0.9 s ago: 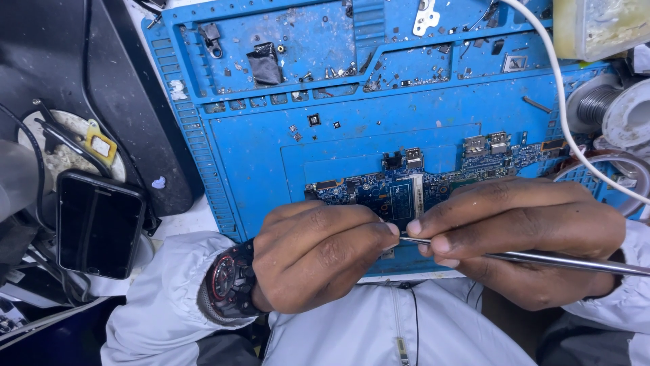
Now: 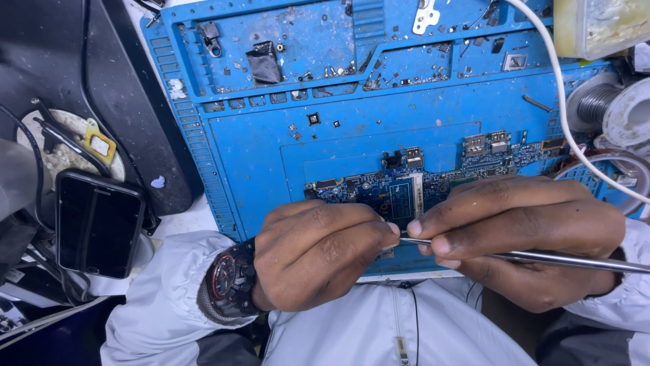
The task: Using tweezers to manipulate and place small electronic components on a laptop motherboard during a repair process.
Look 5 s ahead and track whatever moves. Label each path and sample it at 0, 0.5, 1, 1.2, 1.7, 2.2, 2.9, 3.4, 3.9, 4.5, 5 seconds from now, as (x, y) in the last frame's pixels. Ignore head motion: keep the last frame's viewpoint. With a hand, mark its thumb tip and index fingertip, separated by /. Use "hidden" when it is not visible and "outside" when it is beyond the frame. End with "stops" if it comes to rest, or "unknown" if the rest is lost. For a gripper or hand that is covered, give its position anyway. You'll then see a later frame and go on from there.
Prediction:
metal tweezers: (528, 256) (530, 257) (529, 259) (528, 257) (529, 257) (529, 257) (528, 257) (527, 257) (526, 258) (557, 252) (578, 277)
left hand: (385, 236)/(390, 232) (369, 231)/(390, 233) (370, 231)/(391, 232) (372, 233)/(389, 232) (372, 236)/(389, 233) (370, 233)/(390, 232) (370, 233)/(390, 232) (369, 235)/(388, 232) (367, 237)/(387, 233) (354, 255)/(356, 237) outside/(289, 350)
right hand: (446, 262)/(436, 247) (447, 260)/(437, 251) (444, 260)/(438, 254) (443, 261)/(434, 253) (444, 264)/(433, 247) (443, 262)/(433, 249) (443, 260)/(433, 252) (439, 262)/(429, 252) (437, 264)/(429, 251) (451, 247)/(445, 234) (454, 255)/(455, 241)

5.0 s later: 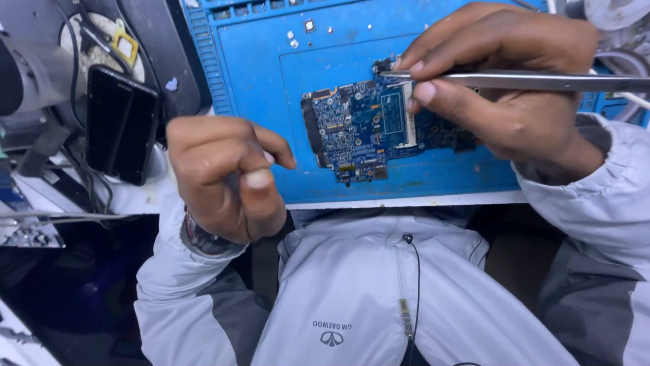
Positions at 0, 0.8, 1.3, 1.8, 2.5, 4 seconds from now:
metal tweezers: (528, 81) (440, 97) (438, 139) (436, 180) (377, 225) (374, 208)
left hand: (259, 170)/(262, 173) (303, 202)/(302, 197) (296, 193)/(295, 182) (295, 206)/(290, 199) (309, 211)/(299, 191) (309, 211)/(281, 221)
right hand: (415, 82)/(417, 73) (443, 114)/(425, 90) unknown

